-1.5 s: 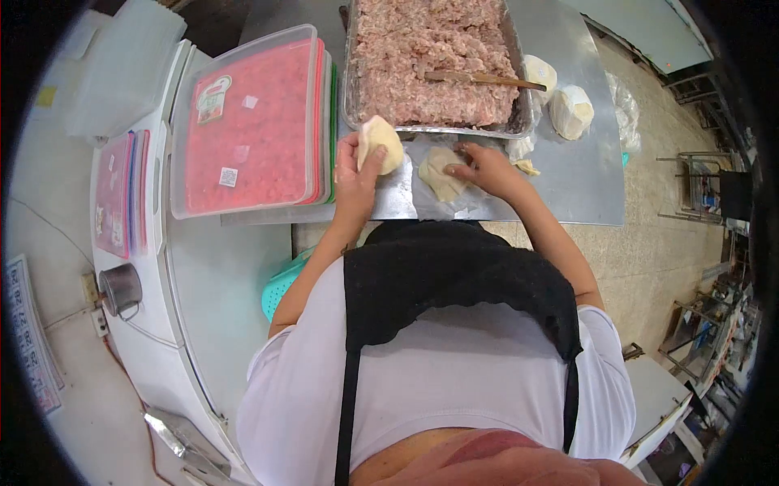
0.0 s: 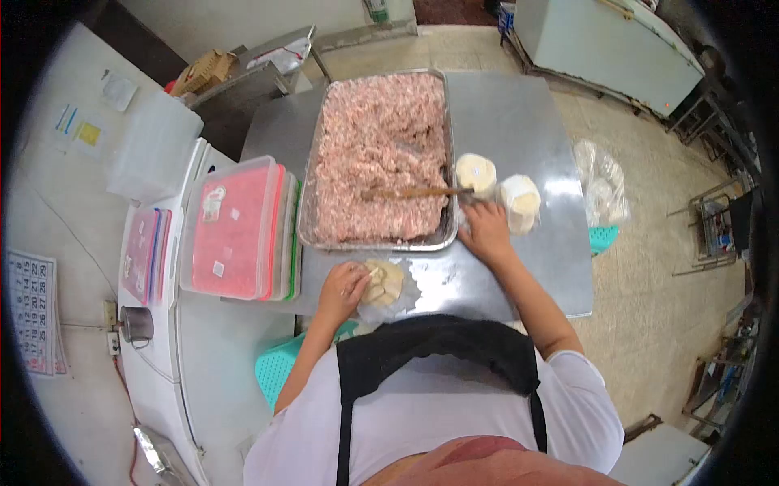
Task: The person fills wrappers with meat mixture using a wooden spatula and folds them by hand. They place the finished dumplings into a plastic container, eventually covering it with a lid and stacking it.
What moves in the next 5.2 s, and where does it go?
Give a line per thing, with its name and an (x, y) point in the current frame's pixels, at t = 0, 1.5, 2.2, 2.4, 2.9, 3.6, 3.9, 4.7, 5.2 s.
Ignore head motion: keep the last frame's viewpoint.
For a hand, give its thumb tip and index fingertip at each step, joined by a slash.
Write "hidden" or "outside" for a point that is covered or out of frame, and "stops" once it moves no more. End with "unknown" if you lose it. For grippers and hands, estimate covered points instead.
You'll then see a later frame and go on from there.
wooden spatula: (417, 192) (417, 192) (417, 192) (417, 192) (417, 192) (407, 189) (399, 176) (390, 238) (386, 202)
round dumpling wrapper: (369, 279) (355, 261) (361, 265) (355, 274) (318, 262) (315, 276) (333, 280) (340, 273) (339, 217)
left hand: (367, 277)/(364, 273) (350, 263)/(357, 257) (362, 270)/(358, 257) (349, 263)/(355, 263) (299, 250)/(313, 244) (308, 275)/(291, 276) (322, 259)/(332, 252) (324, 260)/(336, 246) (313, 204)/(330, 191)
right hand: (459, 223)/(465, 200) (359, 272)/(363, 256) (370, 257)/(368, 263) (361, 265)/(359, 264) (363, 276)/(367, 281) (418, 198)/(412, 186) (411, 184)/(417, 179) (388, 235)/(397, 231) (382, 207)/(396, 224)

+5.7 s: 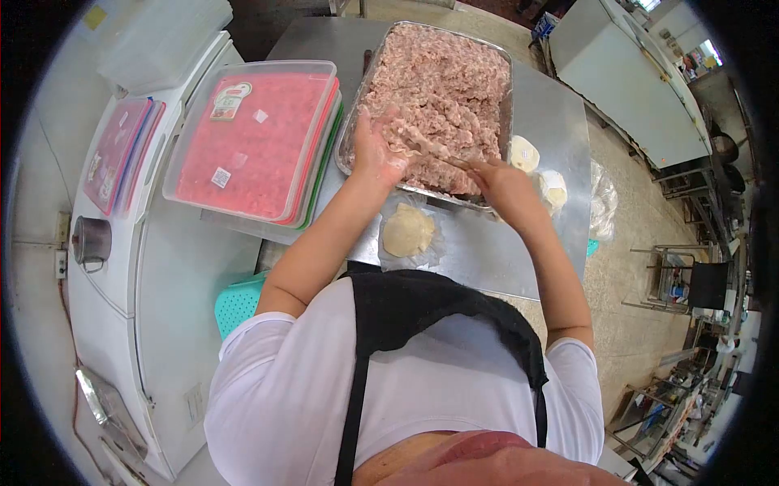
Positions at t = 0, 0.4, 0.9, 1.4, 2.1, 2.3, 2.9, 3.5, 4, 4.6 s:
wooden spatula: (447, 158) (494, 138) (482, 172) (503, 157) (399, 164) (373, 153) (459, 220) (458, 152) (478, 165) (472, 186)
round dumpling wrapper: (397, 137) (406, 122) (435, 156) (419, 149) (359, 137) (301, 116) (316, 77) (324, 75) stops
round dumpling wrapper: hidden hidden hidden hidden hidden hidden hidden hidden (416, 226) (394, 217)
left hand: (364, 106)/(404, 107) (408, 114)/(415, 97) (444, 174)/(450, 145) (440, 163)/(435, 119) (372, 170)/(377, 115) (308, 145)/(312, 95) (320, 80)/(312, 38) (438, 159)/(433, 109) (416, 245)/(418, 228) (391, 204)/(396, 202)
right hand: (477, 173)/(475, 160) (507, 154)/(499, 146) (502, 175)/(491, 165) (522, 169)/(518, 161) (447, 177)/(446, 158) (417, 173)/(419, 152) (472, 251)/(468, 240) (479, 177)/(476, 180) (490, 174)/(489, 172) (483, 185)/(490, 184)

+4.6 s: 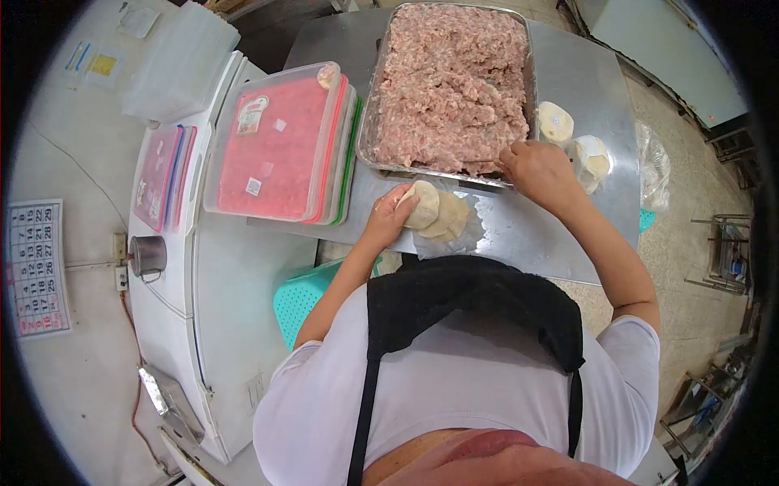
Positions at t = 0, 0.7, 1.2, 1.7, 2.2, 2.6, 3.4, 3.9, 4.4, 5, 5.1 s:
wooden spatula: (489, 164) (420, 170) (427, 135) (458, 138) (460, 131) (471, 115) (514, 117) (468, 139) (428, 161) (313, 154) (343, 149)
round dumpling wrapper: (420, 204) (398, 202) (389, 184) (414, 126) (409, 115) (418, 106) (428, 113) (423, 124) (388, 142) (269, 139) (274, 122)
left hand: (414, 192)/(422, 189) (392, 195)/(400, 188) (367, 162)/(388, 158) (370, 97)/(411, 90) (361, 98)/(408, 86) (376, 86)/(409, 77) (454, 128)/(443, 96) (445, 136)/(433, 109) (405, 166)/(409, 127) (283, 164)/(280, 134) (281, 142)/(277, 117)
right hand: (506, 161)/(514, 159) (438, 168)/(444, 168) (435, 141)/(449, 153) (489, 154)/(486, 143) (492, 149)/(488, 133) (506, 134)/(503, 122) (547, 133)/(538, 124) (508, 149)/(501, 134) (467, 184)/(464, 167) (338, 179)/(343, 155) (365, 175)/(370, 153)

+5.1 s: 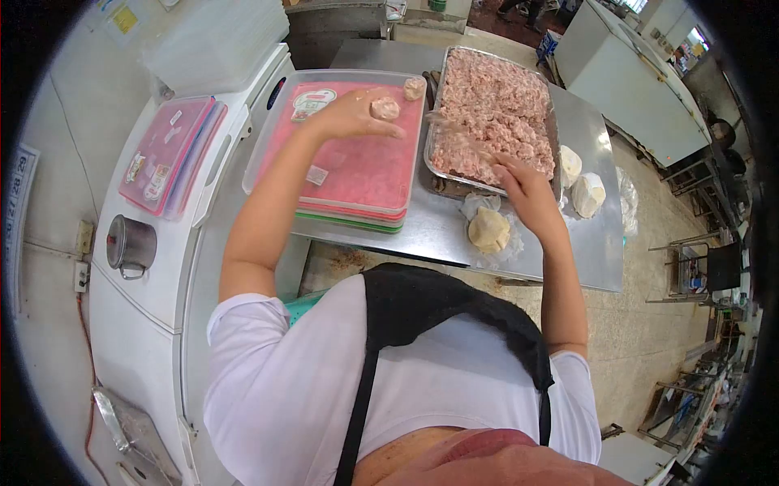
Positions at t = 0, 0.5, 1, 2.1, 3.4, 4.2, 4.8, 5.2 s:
wooden spatula: (475, 146) (537, 184) (549, 145) (529, 129) (467, 123) (473, 129) (478, 134) (477, 176)
round dumpling wrapper: (385, 108) (388, 87) (395, 86) stops
round dumpling wrapper: hidden hidden hidden hidden (495, 229) (467, 213) (451, 210) (464, 221)
left hand: (394, 127)/(388, 104) (393, 91)/(385, 51) (472, 107)/(476, 75) (471, 140)/(456, 120) (495, 237)/(497, 220) (468, 208)/(463, 200) (446, 198)/(450, 195) (464, 229)/(463, 222)
right hand: (499, 170)/(495, 155) (541, 191)/(532, 189) (556, 163)/(554, 157) (544, 142)/(541, 140) (488, 110)/(494, 108) (478, 153)/(479, 152) (488, 131)/(491, 132) (484, 172)/(490, 173)

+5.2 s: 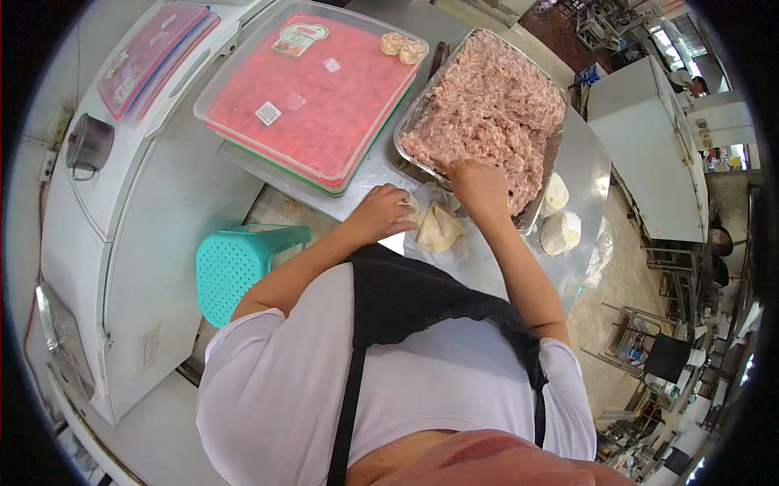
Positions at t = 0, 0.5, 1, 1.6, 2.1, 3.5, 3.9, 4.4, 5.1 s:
wooden spatula: (443, 169) (502, 159) (530, 166) (519, 176) (541, 185) (524, 189) (521, 180) (531, 175) (451, 136)
round dumpling wrapper: (411, 210) (440, 209) (491, 185) (470, 156) (492, 147) (511, 173) (486, 147) (480, 140) (354, 48)
folded dumpling wrapper: hidden hidden hidden (479, 180) (470, 226) stops
left hand: (409, 219)/(410, 210) (437, 198)/(435, 194) (491, 175)/(495, 174) (459, 126)/(466, 128) (474, 105)/(496, 114) (519, 191)/(528, 173) (498, 166)/(501, 141) (483, 166)/(496, 136) (352, 67)/(360, 40)
right hand: (452, 168)/(459, 170) (507, 170)/(496, 180) (522, 180)/(510, 176) (503, 193)/(502, 193) (546, 192)/(522, 197) (539, 201)/(529, 190) (540, 200)/(538, 185) (552, 208)/(553, 190) (467, 174)/(472, 159)

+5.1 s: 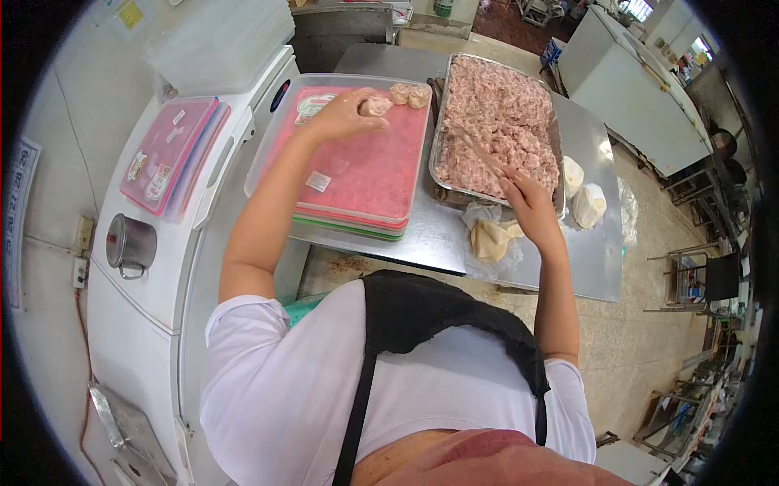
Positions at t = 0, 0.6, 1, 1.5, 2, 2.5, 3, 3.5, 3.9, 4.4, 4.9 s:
wooden spatula: (483, 156) (562, 209) (526, 184) hidden hidden hidden (522, 161) (536, 167) (569, 152) (553, 173) (533, 171)
round dumpling wrapper: (376, 106) (385, 90) stops
round dumpling wrapper: hidden hidden hidden (504, 242) (480, 221) (459, 238) (483, 169) (504, 148) (511, 139) (536, 163) (500, 155)
left hand: (382, 123)/(378, 98) (390, 91)/(387, 48) (455, 129)/(460, 108) (506, 238)/(501, 229) (474, 217)/(474, 209) (460, 240)/(460, 234) (479, 158)/(487, 155) (473, 120)/(500, 124) (486, 115)/(504, 114) (543, 178)/(544, 162) (517, 167)/(496, 142)
right hand: (507, 180)/(504, 168) (566, 230)/(557, 225) (546, 191)/(548, 197) (510, 172)/(510, 173) (494, 153)/(499, 156) (472, 177)/(480, 176) (520, 170)/(517, 186) (553, 183)/(551, 174) (586, 161)/(574, 156) (567, 182)/(555, 175) (555, 183)/(549, 175)

